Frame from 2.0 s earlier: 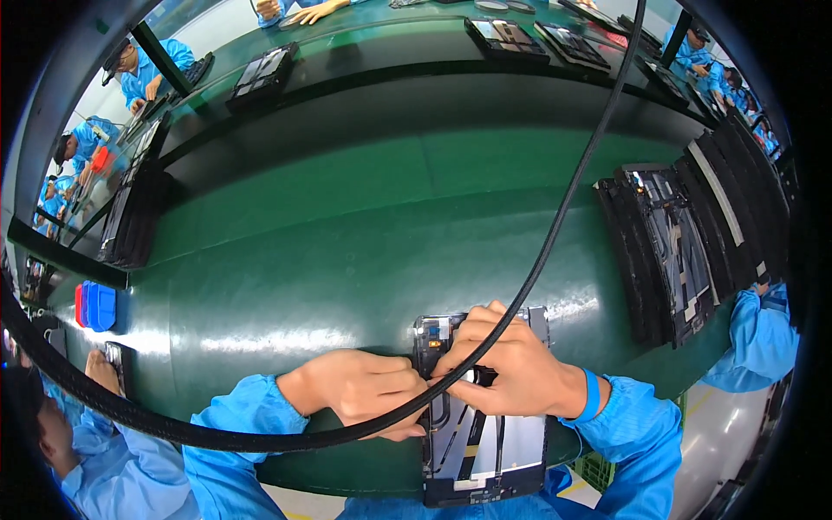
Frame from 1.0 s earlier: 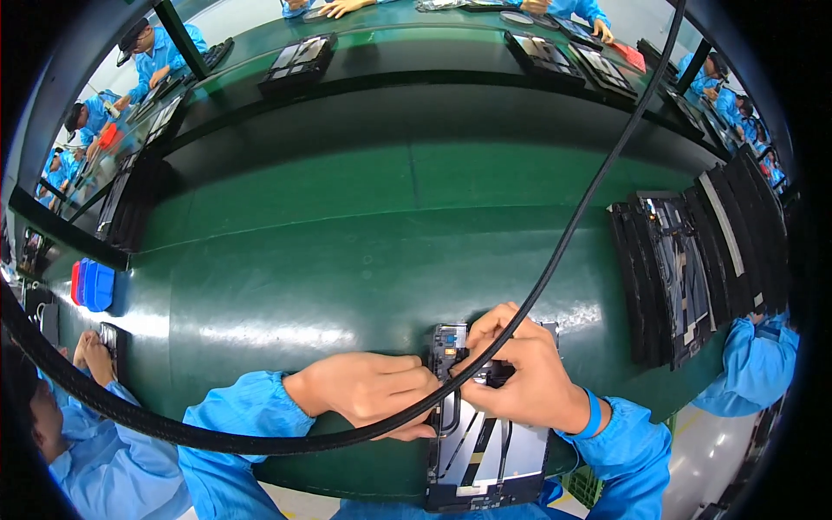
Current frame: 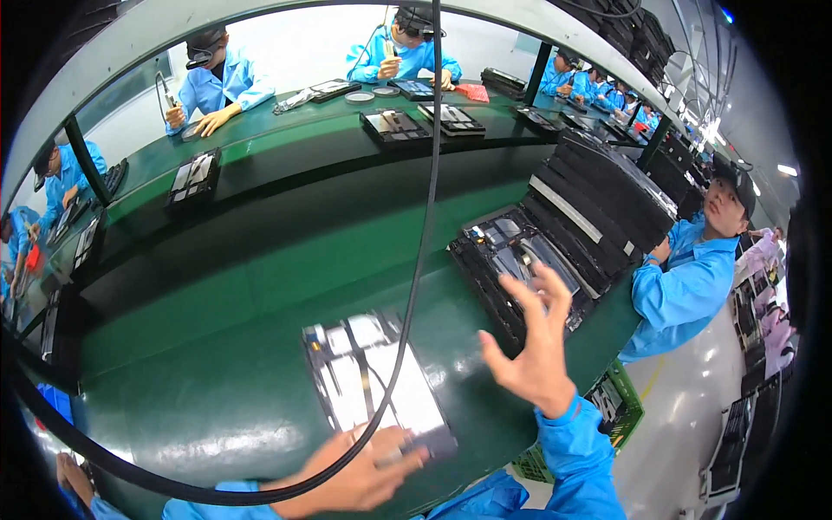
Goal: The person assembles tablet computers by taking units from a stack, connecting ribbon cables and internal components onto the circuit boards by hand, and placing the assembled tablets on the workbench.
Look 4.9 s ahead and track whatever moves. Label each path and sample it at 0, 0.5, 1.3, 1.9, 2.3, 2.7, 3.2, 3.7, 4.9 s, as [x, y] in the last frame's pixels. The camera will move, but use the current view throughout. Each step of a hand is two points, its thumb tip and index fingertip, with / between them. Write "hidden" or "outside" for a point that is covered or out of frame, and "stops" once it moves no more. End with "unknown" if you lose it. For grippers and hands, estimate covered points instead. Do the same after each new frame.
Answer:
opened tablet on black foam tray: [377, 387] [254, 248] [187, 274] stops
opened tablet on black foam tray: [526, 266] [529, 261] [388, 411] [376, 419] [373, 430] [377, 423] [383, 419] [386, 421] [394, 413]
left hand: [395, 486]/[424, 454] [273, 302]/[277, 273] [337, 413]/[323, 367] [342, 430]/[299, 369] [312, 424]/[307, 347] [318, 422]/[313, 343] [324, 418]/[322, 337] [328, 421]/[335, 342] [354, 433]/[345, 405]
right hand: [489, 338]/[504, 281] [562, 319]/[568, 284] [410, 492]/[390, 455] [396, 364]/[382, 318] [347, 389]/[347, 373] [353, 377]/[360, 368] [360, 369]/[367, 357] [367, 390]/[376, 379] [395, 393]/[400, 381]

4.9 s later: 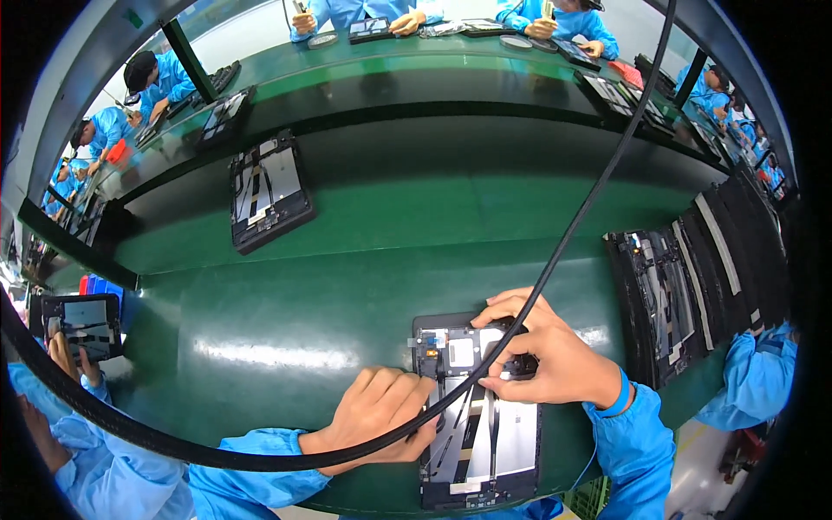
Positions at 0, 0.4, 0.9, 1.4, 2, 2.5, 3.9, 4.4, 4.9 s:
left hand: [424, 415]/[429, 383] [440, 408]/[463, 389] [486, 429]/[503, 404] [489, 419]/[507, 396] [489, 427]/[504, 397] [498, 434]/[494, 411] [487, 413]/[497, 397] [494, 413]/[487, 407] [494, 415]/[489, 409]
right hand: [489, 389]/[500, 377] [520, 372]/[536, 364] [528, 373]/[537, 366] [527, 374]/[535, 368] [526, 376]/[537, 372] [526, 374]/[536, 369] [490, 361]/[496, 345] [520, 374]/[500, 312] [524, 376]/[502, 293]

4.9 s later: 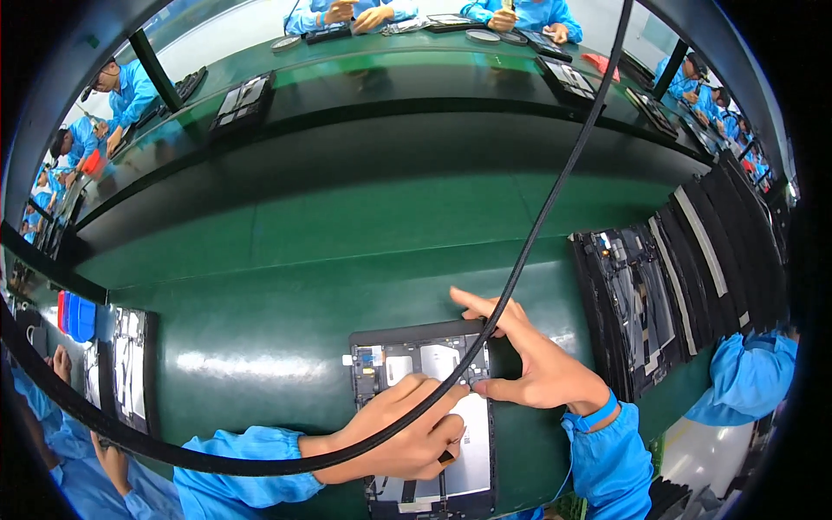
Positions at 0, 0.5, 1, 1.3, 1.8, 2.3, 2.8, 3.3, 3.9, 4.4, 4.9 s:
opened tablet on black foam tray: [424, 421] [413, 425] [401, 443] [376, 458] [386, 447] [391, 443] [393, 444] [397, 447] [401, 439] [389, 437] [389, 437]
left hand: [449, 430]/[441, 425] [451, 445]/[443, 424] [447, 428]/[440, 397] [357, 477]/[361, 465] [372, 495]/[365, 478] [374, 488]/[366, 465] [368, 470]/[362, 447] [361, 466]/[361, 447] [357, 437]/[363, 420] [362, 423]/[365, 400] [368, 453]/[362, 425]
right hand: [479, 390]/[451, 305] [485, 394]/[458, 293] [494, 380]/[482, 278] [442, 451]/[435, 438] [403, 461]/[396, 455] [410, 434]/[393, 424] [408, 423]/[391, 414] [390, 401]/[378, 397] [385, 399]/[369, 391] [388, 393]/[377, 380] [382, 395]/[375, 382]

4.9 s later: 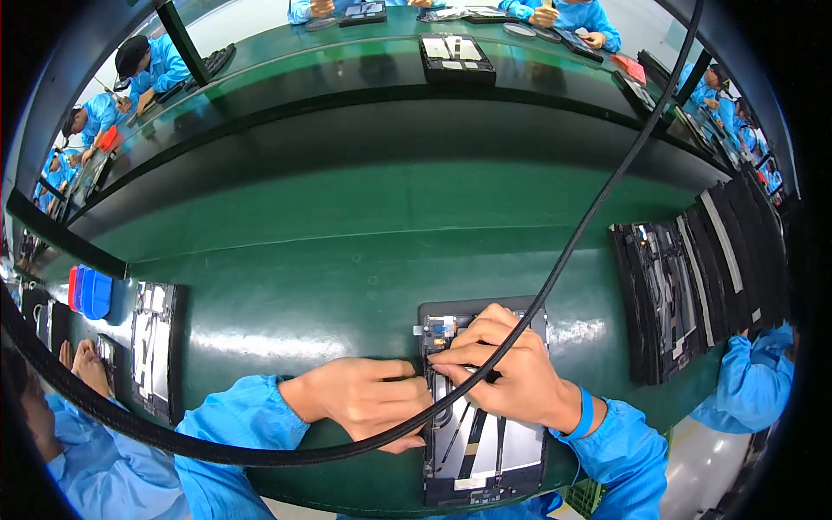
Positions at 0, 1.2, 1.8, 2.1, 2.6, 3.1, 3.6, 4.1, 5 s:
opened tablet on black foam tray: [484, 402] [483, 407] [502, 441] [483, 403] [430, 175] [261, 161] stops
opened tablet on black foam tray: [660, 299] [660, 299] [660, 299] [660, 299] [661, 294] [664, 275] [468, 410] [466, 416] [472, 422]
left hand: [425, 430]/[420, 401] [418, 400]/[423, 372] [416, 383]/[423, 368] [444, 510]/[475, 497] [417, 251]/[437, 243] [383, 257]/[381, 179] [381, 344]/[389, 306] [395, 384]/[427, 317] [407, 399]/[446, 320]
right hand: [442, 370]/[438, 356] [447, 360]/[439, 343] [482, 367]/[468, 339] [628, 359]/[655, 322] [648, 368]/[665, 327] [673, 367]/[689, 335] [427, 502]/[397, 474] [468, 372]/[465, 340] [452, 366]/[454, 358]

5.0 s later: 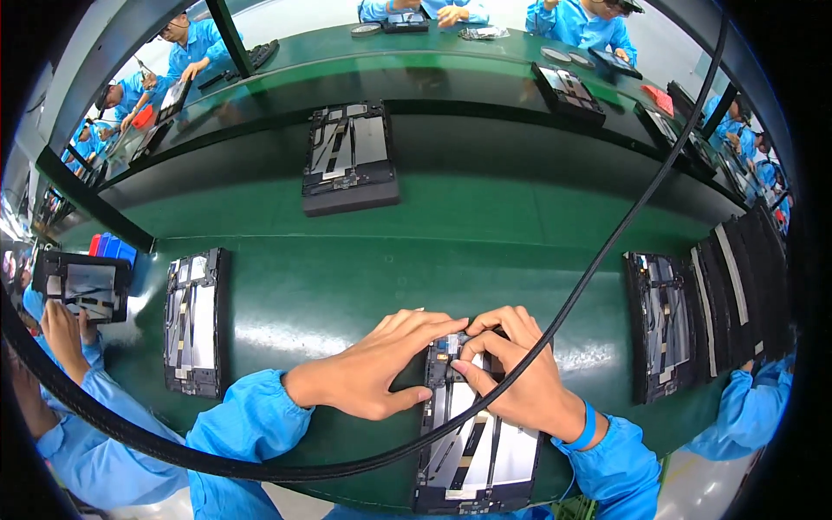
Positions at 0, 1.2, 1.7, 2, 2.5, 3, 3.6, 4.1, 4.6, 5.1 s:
left hand: [422, 396]/[467, 324] [415, 409]/[427, 395] [399, 410]/[423, 391] [405, 409]/[425, 389] [410, 405]/[428, 386] [422, 412]/[440, 385] [432, 415]/[436, 380] [465, 441]/[488, 415] [492, 437]/[520, 410] [488, 434]/[521, 408]
right hand: [467, 369]/[470, 360] [469, 391]/[481, 384] [469, 391]/[480, 383] [471, 393]/[480, 384] [475, 398]/[481, 387] [482, 398]/[483, 387] [492, 391]/[495, 384] [539, 378]/[534, 362] [540, 383]/[544, 366] [538, 387]/[539, 370]

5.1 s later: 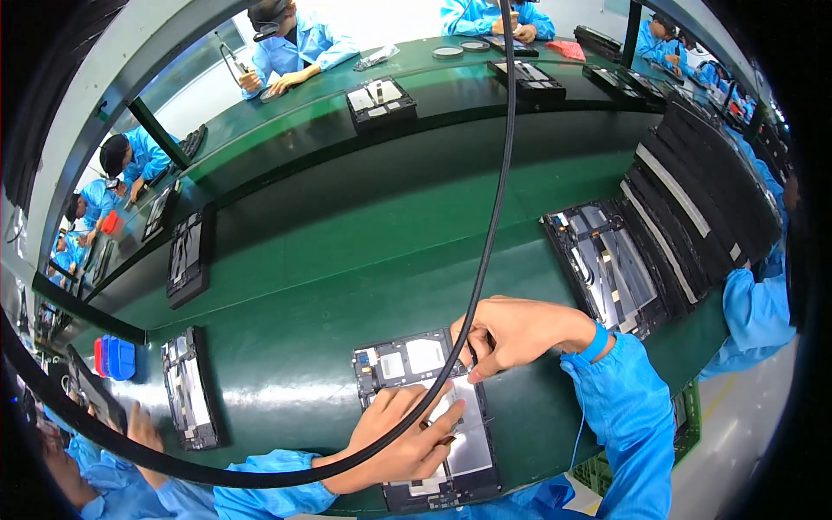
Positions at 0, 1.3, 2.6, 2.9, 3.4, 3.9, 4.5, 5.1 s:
left hand: [440, 436]/[463, 404] [439, 421]/[451, 379] [441, 432]/[454, 388] [439, 431]/[451, 387] [440, 432]/[455, 389] [452, 434]/[453, 392] [455, 433]/[448, 397] [437, 435]/[434, 402]
right hand: [475, 381]/[472, 364] [477, 378]/[477, 365] [465, 363]/[461, 356] [455, 360]/[451, 356] [448, 362]/[451, 355] [474, 377]/[430, 334] stops

